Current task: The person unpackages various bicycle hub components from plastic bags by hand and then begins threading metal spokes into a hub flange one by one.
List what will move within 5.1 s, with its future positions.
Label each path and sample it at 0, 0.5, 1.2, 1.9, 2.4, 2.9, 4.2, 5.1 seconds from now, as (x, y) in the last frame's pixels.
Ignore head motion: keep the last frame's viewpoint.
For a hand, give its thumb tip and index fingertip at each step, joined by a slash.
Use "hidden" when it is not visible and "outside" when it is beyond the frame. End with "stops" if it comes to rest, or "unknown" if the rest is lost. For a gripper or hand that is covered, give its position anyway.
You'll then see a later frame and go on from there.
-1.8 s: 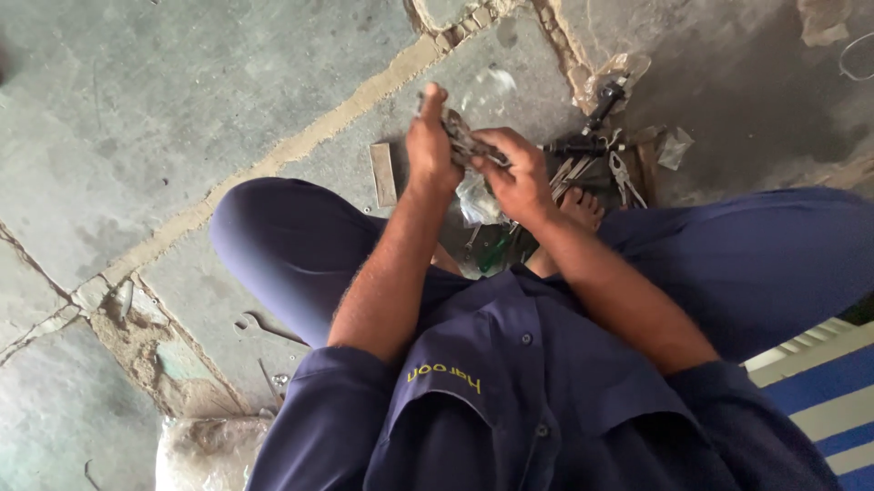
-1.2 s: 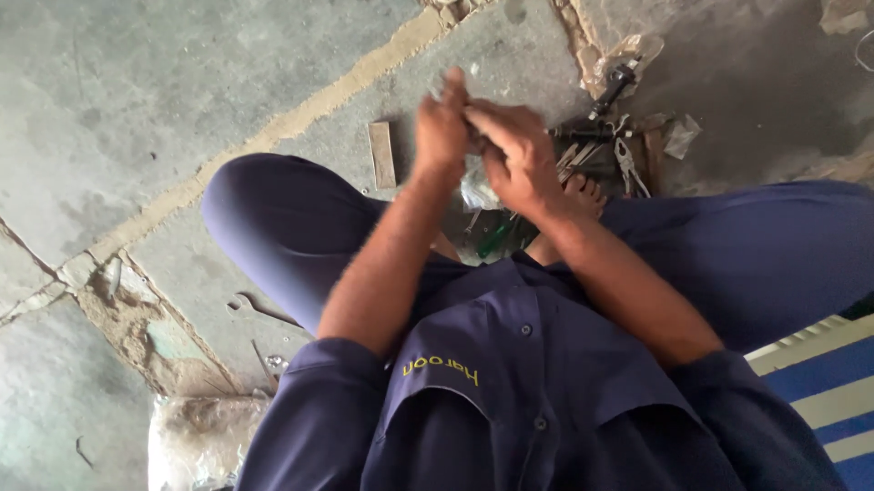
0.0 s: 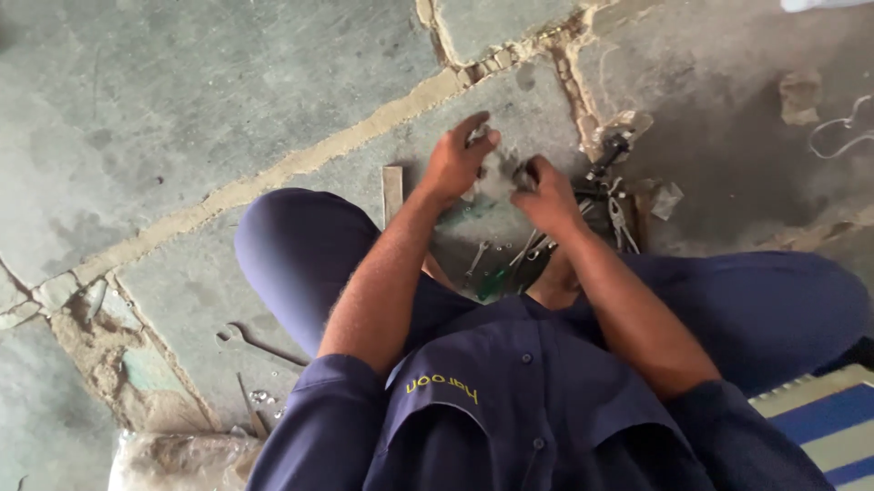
crumpled bunch of plastic wrappers: (478, 136) (468, 125) (468, 122) (495, 134) (500, 148) (496, 178) (533, 179) (517, 161)
black bicycle hub with axle: (523, 176) (561, 158) (574, 166) (551, 152) (534, 134) (549, 171) (583, 165) (582, 165)
left hand: (494, 133)/(490, 119) (485, 118)/(481, 119) (481, 106)/(490, 98) (511, 135)/(512, 118) (535, 164)/(523, 132) (526, 160)/(520, 171) (540, 194)/(535, 168) (527, 190)/(536, 170)
right hand: (514, 194)/(526, 173) (560, 160)/(552, 151) (586, 140)/(558, 146) (630, 142)/(545, 134) (594, 143)/(547, 129) (574, 142)/(561, 141) (574, 139)/(585, 148) (575, 137)/(586, 146)

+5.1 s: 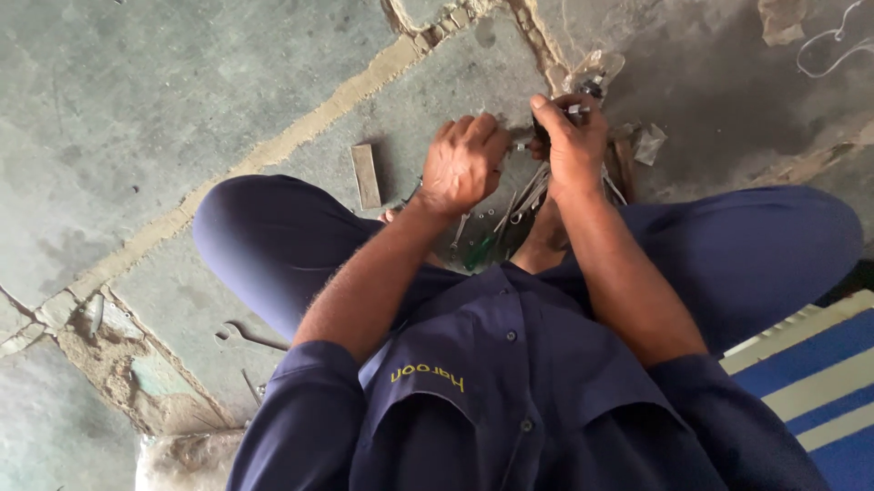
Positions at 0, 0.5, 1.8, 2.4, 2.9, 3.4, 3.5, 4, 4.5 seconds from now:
crumpled bunch of plastic wrappers: (481, 136) (471, 126) (471, 133) (499, 145) (478, 133) (444, 123) (434, 120) (398, 95) (428, 127)
black bicycle hub with axle: (549, 131) (542, 132) (546, 114) (535, 126) (524, 152) (515, 156) (509, 158) (495, 181) (471, 174)
left hand: (496, 164)/(502, 142) (484, 113)/(474, 101) (497, 128)/(494, 120) (504, 139)/(501, 128) (486, 125)/(489, 113) (438, 86)/(445, 77) (420, 84)/(424, 80) (407, 59)/(413, 74) (408, 66)/(432, 107)
right hand: (539, 103)/(552, 110) (533, 105)/(543, 104) (540, 108)/(548, 94) (523, 110)/(534, 111) (542, 108)/(533, 109) (542, 119)/(523, 136) (552, 113)/(533, 130) (513, 143)/(507, 159) (538, 128)/(523, 97)

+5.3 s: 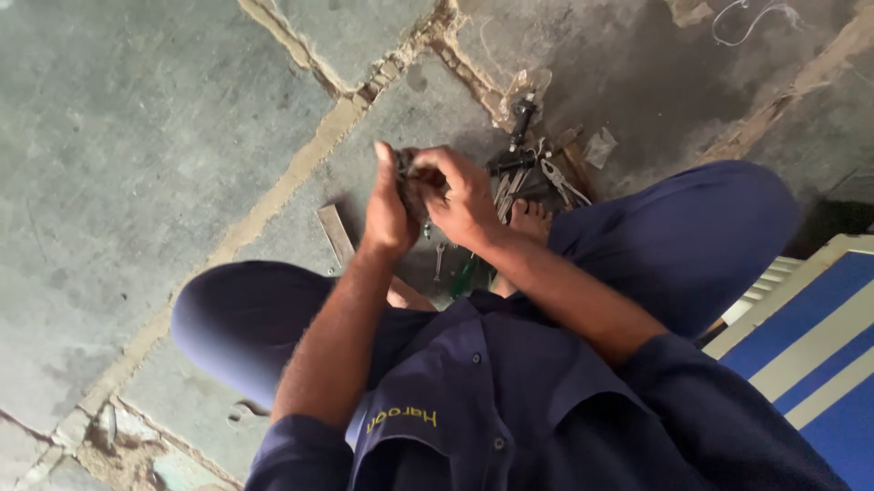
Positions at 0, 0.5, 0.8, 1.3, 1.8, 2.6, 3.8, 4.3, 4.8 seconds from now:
crumpled bunch of plastic wrappers: (408, 175) (388, 178) (407, 200) (410, 213) (487, 118) (426, 184) (389, 184) (404, 198) (351, 171)
small clear plastic wrapper: (599, 147) (599, 147) (601, 152) (603, 159) hidden hidden (426, 169) (419, 191) (423, 169)
left hand: (378, 151)/(423, 167) (334, 151)/(388, 165) (378, 138)/(406, 172) (407, 165)/(414, 161) (488, 65)/(488, 85) (436, 150)/(441, 167) (400, 165)/(408, 171) (411, 170)/(422, 174) (352, 148)/(362, 160)
right hand: (416, 179)/(416, 161) (405, 207)/(391, 189) (526, 201)/(507, 152) (598, 160)/(601, 150) (550, 82)/(544, 38) (623, 105)/(628, 103) (437, 195)/(425, 165) (432, 217)/(415, 194) (472, 180)/(477, 157)

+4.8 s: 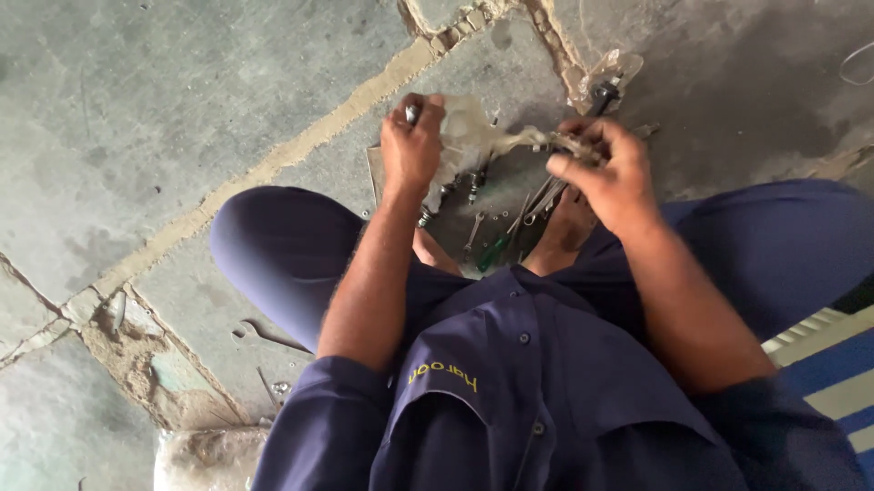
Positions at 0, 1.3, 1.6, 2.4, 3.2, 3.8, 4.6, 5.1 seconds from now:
crumpled bunch of plastic wrappers: (426, 123) (470, 130) (456, 131) (460, 137) (479, 142) (488, 128) (475, 132) (476, 137)
black bicycle hub with axle: (604, 98) (604, 98) (604, 98) (540, 126) (516, 125) stops
small clear plastic wrapper: (512, 138) (490, 130) hidden hidden hidden hidden hidden hidden
clear plastic hub bag: (615, 72) (615, 72) (615, 72) (615, 72) (589, 111) (518, 114) (518, 115) (500, 131)
left hand: (435, 99)/(440, 114) (472, 101)/(474, 98) (457, 98)/(457, 112) (470, 119)/(474, 112) (488, 120)/(482, 118) (495, 103)/(497, 106) (490, 99)/(498, 118) (486, 100)/(488, 113)
right hand: (555, 161)/(567, 139) (487, 127)/(497, 118) (484, 136)/(491, 117) (548, 119)/(560, 111) (579, 136)/(613, 92) (517, 111)/(515, 81) (512, 137)/(511, 111) (502, 154)/(498, 113)

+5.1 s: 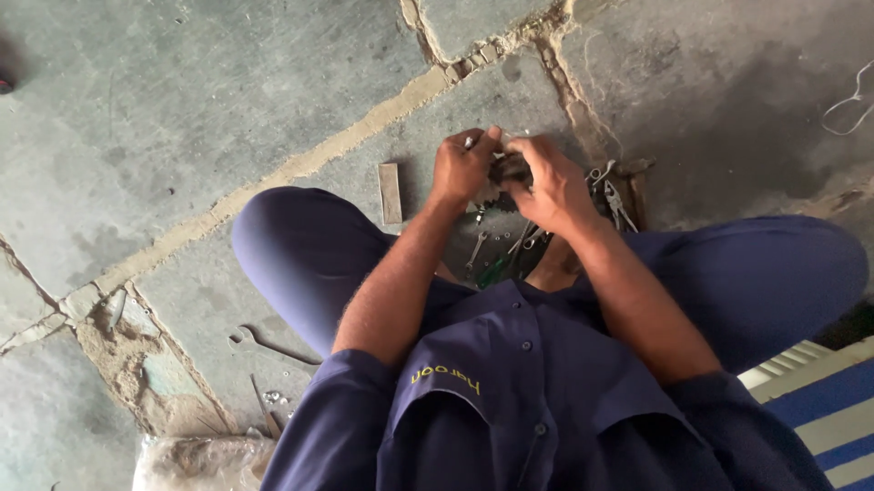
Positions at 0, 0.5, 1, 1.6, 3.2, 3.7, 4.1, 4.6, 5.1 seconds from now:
crumpled bunch of plastic wrappers: (486, 164) (439, 133) (435, 125) hidden hidden hidden hidden hidden hidden
clear plastic hub bag: (509, 161) (508, 132) (467, 113) hidden hidden hidden hidden hidden hidden
large stuffed plastic bag: (202, 465) (202, 465) (202, 465) (202, 465) (202, 465) outside (188, 394) (268, 351) (316, 323)
left hand: (497, 131)/(498, 143) (439, 103)/(444, 114) (442, 110)/(447, 114) (425, 74)/(437, 80) (272, 484)/(269, 480) outside (122, 453)/(100, 440) (201, 451)/(169, 431) (318, 288)/(308, 286)
right hand: (510, 183)/(509, 145) (545, 165)/(554, 149) (570, 140)/(591, 133) (402, 164)/(386, 142) unknown

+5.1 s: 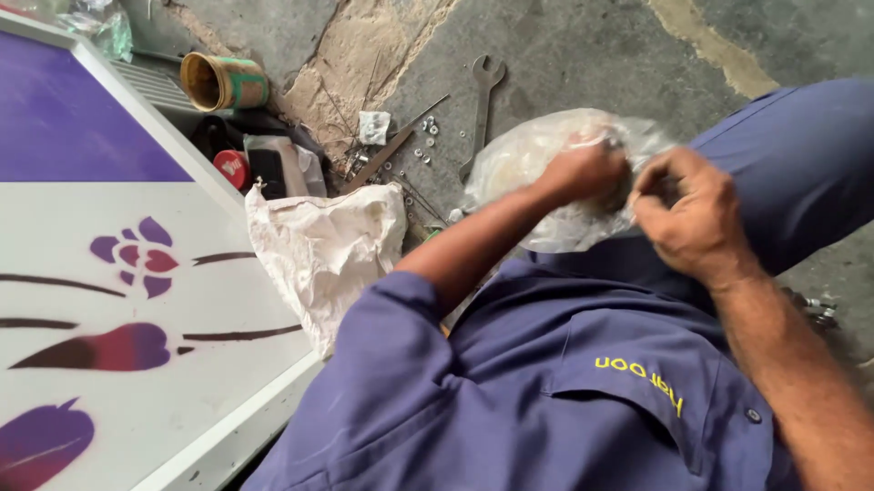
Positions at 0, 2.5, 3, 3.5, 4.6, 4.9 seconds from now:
large stuffed plastic bag: (560, 177) (334, 108) (334, 108) hidden hidden hidden
left hand: (619, 171)/(618, 159) (508, 209)/(507, 190) (853, 157)/outside outside (802, 282)/(865, 249) outside

